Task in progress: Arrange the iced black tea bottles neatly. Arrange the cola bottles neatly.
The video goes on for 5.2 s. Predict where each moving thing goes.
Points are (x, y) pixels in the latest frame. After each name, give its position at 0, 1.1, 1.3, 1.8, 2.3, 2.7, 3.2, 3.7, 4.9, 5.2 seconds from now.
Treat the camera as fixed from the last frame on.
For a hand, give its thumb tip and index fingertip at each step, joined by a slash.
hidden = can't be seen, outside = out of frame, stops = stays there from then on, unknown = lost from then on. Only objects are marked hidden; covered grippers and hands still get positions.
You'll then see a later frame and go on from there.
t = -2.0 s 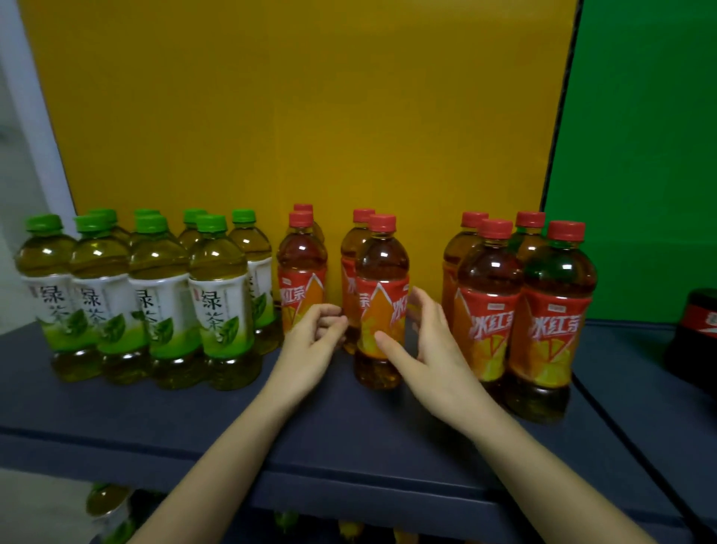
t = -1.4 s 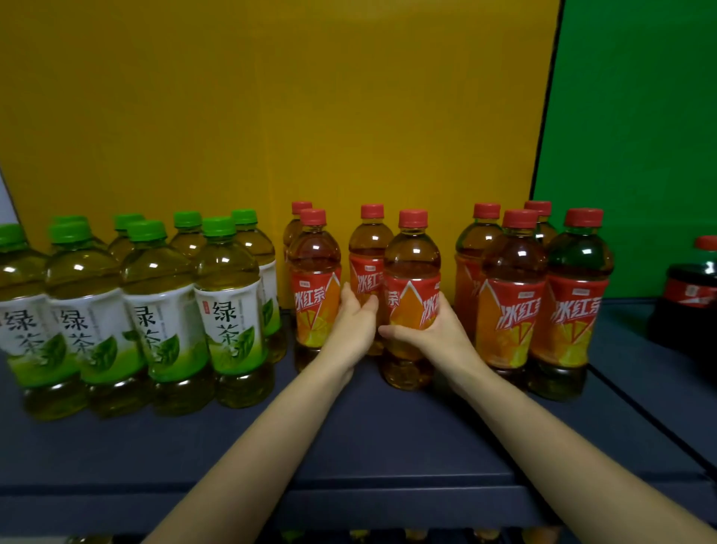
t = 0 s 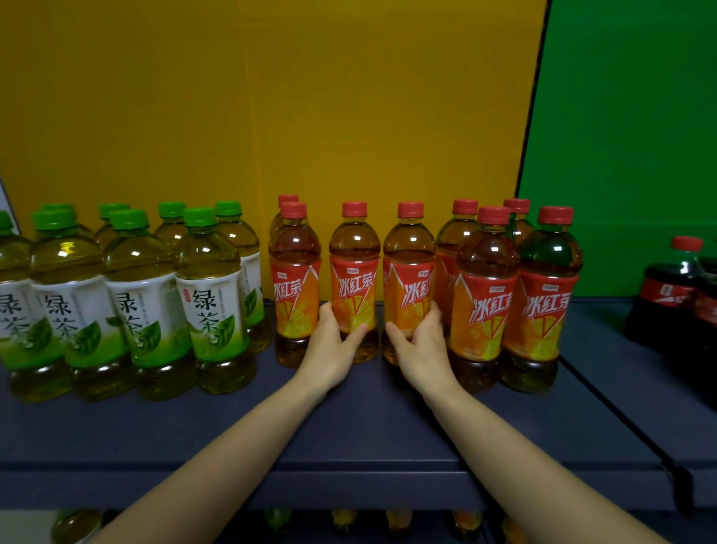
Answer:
iced black tea bottle: (409, 285) (400, 233) stops
iced black tea bottle: (295, 285) (295, 285) (295, 285) (303, 289) (368, 313) (407, 321) (415, 317) (417, 309) (419, 301) (419, 300)
iced black tea bottle: (279, 229) (279, 229) (279, 229) (279, 229) (293, 261) (296, 262) (301, 282) (325, 305) (359, 299) (359, 299)
left hand: (367, 320)/(344, 296) (316, 325)/(326, 318) (278, 324)/(281, 309) (264, 316)/(270, 303) (313, 283)/(262, 268) (318, 281)/(282, 273) (328, 304)/(283, 291) (360, 339)/(319, 305) (356, 344)/(328, 304) (405, 361)/(404, 358)
right hand: (385, 322)/(424, 293) (386, 334)/(405, 295) (318, 317)/(336, 279) (268, 312)/(319, 281) (336, 354)/(375, 289) (378, 363)/(408, 298) (385, 354)/(414, 297) (387, 348)/(431, 298) (421, 349)/(442, 314) (521, 365)/(514, 354)

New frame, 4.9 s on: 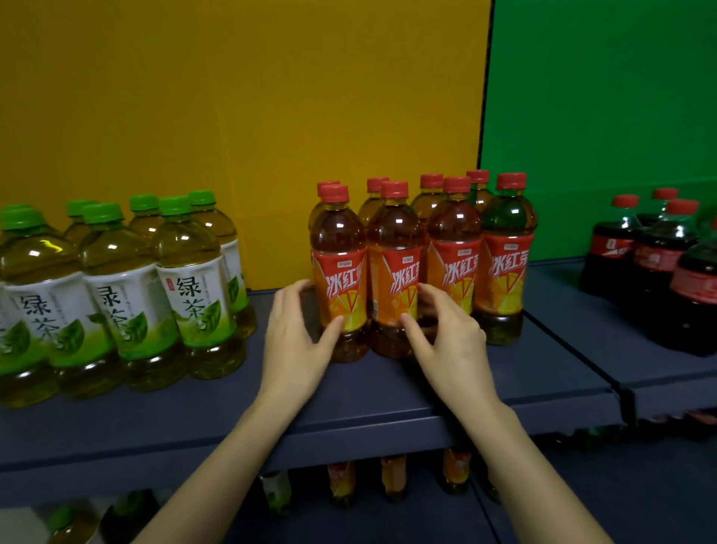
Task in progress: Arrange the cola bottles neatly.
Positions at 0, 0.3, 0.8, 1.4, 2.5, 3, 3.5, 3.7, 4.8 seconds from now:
small cola bottle: (697, 286) (697, 286) (697, 286) (708, 280) (623, 276) (557, 262) (537, 250) (548, 250) (595, 230)
small cola bottle: hidden outside outside outside (700, 278) (595, 262) (572, 250) (580, 248) (589, 234)
left hand: (341, 315)/(311, 281) (388, 323)/(386, 320) (635, 334)/(610, 332) outside/(700, 273) (666, 309)/(602, 263) (576, 292)/(538, 261) (555, 276)/(515, 252) (563, 276)/(524, 250) outside
right hand: (401, 312)/(418, 280) (489, 316)/(483, 307) outside outside (698, 308)/(709, 262) (594, 288)/(603, 253) (568, 275)/(577, 251) (576, 272)/(583, 249) outside

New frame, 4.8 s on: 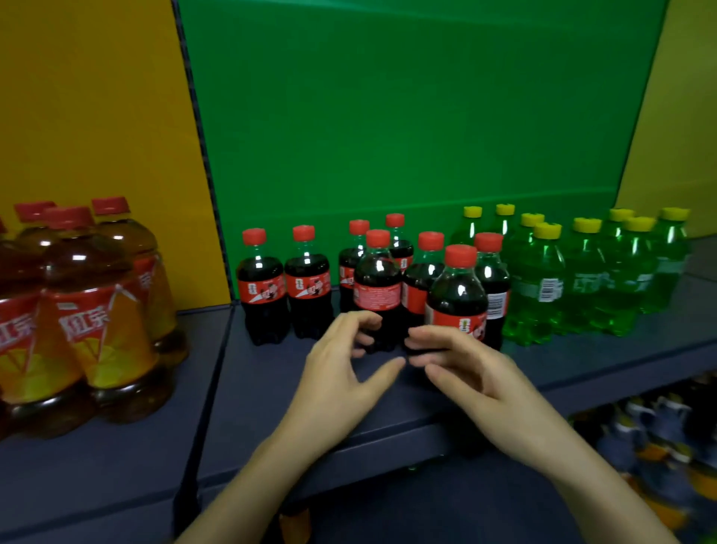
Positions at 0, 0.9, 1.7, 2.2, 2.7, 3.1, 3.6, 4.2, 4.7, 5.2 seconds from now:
small cola bottle: (457, 312) (405, 329) (252, 321) (259, 315) stops
small cola bottle: (491, 289) (508, 308) (316, 310) (319, 306) (314, 302) stops
small cola bottle: (378, 288) (378, 288) (378, 288) (378, 288) (378, 288) (378, 288) (378, 288) (398, 282) (404, 277) (396, 275)
left hand: (407, 360)/(394, 321) (452, 366)/(400, 325) (274, 355)/(255, 307) (279, 352)/(253, 306) (272, 347)/(248, 304) (275, 347)/(235, 296) (368, 368)/(364, 326) (369, 309)/(349, 287) (379, 295)/(348, 279) (372, 294)/(340, 279)
right hand: (424, 369)/(404, 336) (484, 346)/(497, 300) (281, 340)/(327, 294) (293, 351)/(327, 289) (302, 344)/(328, 293) (315, 340)/(332, 297) (388, 326)/(406, 289) (377, 311)/(402, 277) (383, 302)/(409, 278) (376, 299)/(390, 273)

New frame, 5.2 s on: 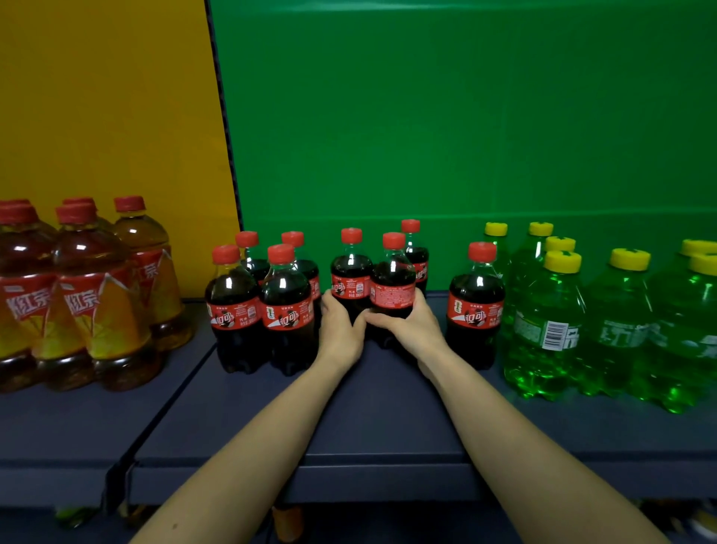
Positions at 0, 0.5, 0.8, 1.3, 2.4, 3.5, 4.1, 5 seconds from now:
small cola bottle: (475, 307) (475, 307) (475, 307) (475, 307) (475, 307) (475, 307) (475, 307) (446, 314)
small cola bottle: (392, 292) (397, 285) (399, 286) (400, 286) (396, 283) (393, 275) stops
small cola bottle: (352, 282) (353, 282) (354, 282) (355, 283) (349, 281) (349, 254) stops
small cola bottle: (416, 264) (416, 264) (416, 264) (416, 264) (416, 264) (416, 264) (417, 260) (477, 137)
left hand: (366, 308)/(339, 288) (368, 308)/(339, 287) (369, 310)/(339, 292) (370, 313)/(339, 291) (366, 314)/(334, 291) (379, 321)/(334, 277) (394, 314)/(388, 281) (470, 346)/(441, 293)
right hand: (364, 314)/(390, 288) (376, 311)/(411, 287) (378, 311)/(412, 285) (380, 315)/(415, 284) (381, 314)/(414, 284) (431, 229)/(437, 213) (420, 263)/(405, 244) (468, 135)/(477, 99)

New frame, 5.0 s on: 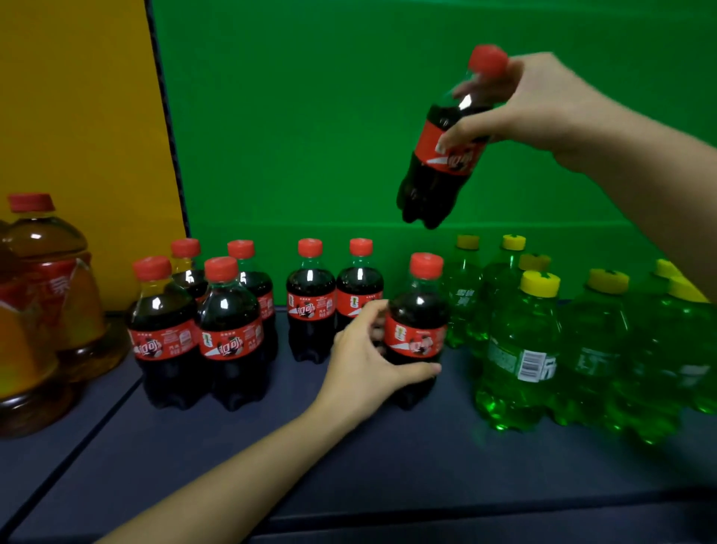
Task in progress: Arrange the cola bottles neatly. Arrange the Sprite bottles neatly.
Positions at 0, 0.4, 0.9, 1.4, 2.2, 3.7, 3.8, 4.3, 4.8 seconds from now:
small cola bottle: (416, 330) (303, 351) (301, 346) (302, 334) stops
small cola bottle: (450, 140) (403, 239) (367, 341) (363, 332) stops
green Sprite bottle: (505, 278) (505, 278) (505, 278) (505, 278) (505, 278) (505, 278) (509, 282) (489, 288) (515, 293)
left hand: (440, 375)/(409, 313) (334, 390)/(301, 332) (328, 391)/(291, 332) (319, 376)/(287, 348) (307, 377)/(263, 326) (468, 322)/(436, 293) (464, 319)/(429, 291) (457, 319)/(424, 293) (470, 323)/(426, 290)
right hand: (440, 138)/(450, 97) (389, 234)/(389, 189) (355, 346)/(362, 286) (357, 378)/(378, 325) (410, 401)/(412, 367) (491, 316)/(515, 291) (496, 311)/(517, 292) (463, 311)/(503, 291) (485, 337)/(513, 296)

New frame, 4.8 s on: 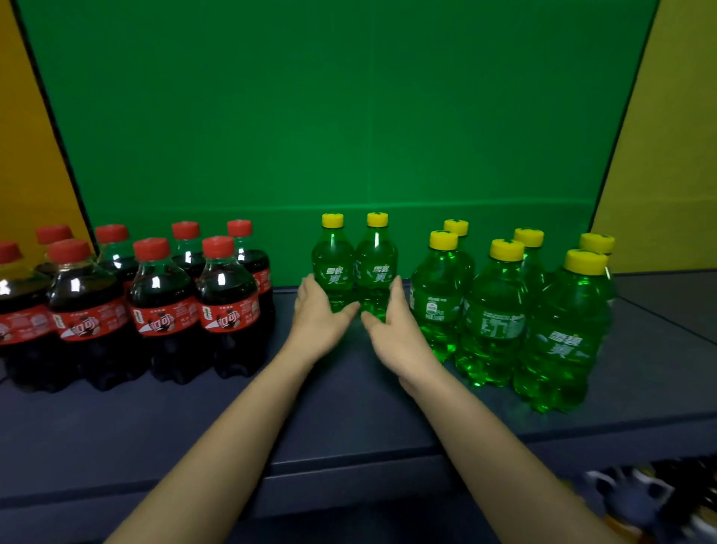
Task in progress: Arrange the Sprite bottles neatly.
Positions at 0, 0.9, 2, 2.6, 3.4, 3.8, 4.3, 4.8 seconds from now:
green Sprite bottle: (334, 269) (331, 233) stops
green Sprite bottle: (375, 267) (382, 246) stops
green Sprite bottle: (437, 295) (404, 309) (357, 310) (334, 305) (335, 305) (336, 304) (332, 297) (333, 295)
green Sprite bottle: (495, 313) (495, 313) (416, 307) (391, 303) (395, 302) (393, 304) (386, 295) (386, 292)
left hand: (357, 299)/(320, 270) (449, 349)/(400, 297) (390, 350)/(363, 295) (372, 347)/(343, 292) (359, 346)/(329, 303) (357, 347)/(324, 303) (354, 337)/(319, 291) (338, 310)/(320, 275)
right hand: (361, 311)/(395, 271) (475, 371)/(511, 310) (395, 339)/(433, 296) (369, 337)/(402, 294) (383, 343)/(397, 297) (379, 348)/(403, 297) (372, 337)/(403, 287) (450, 349)/(471, 306)

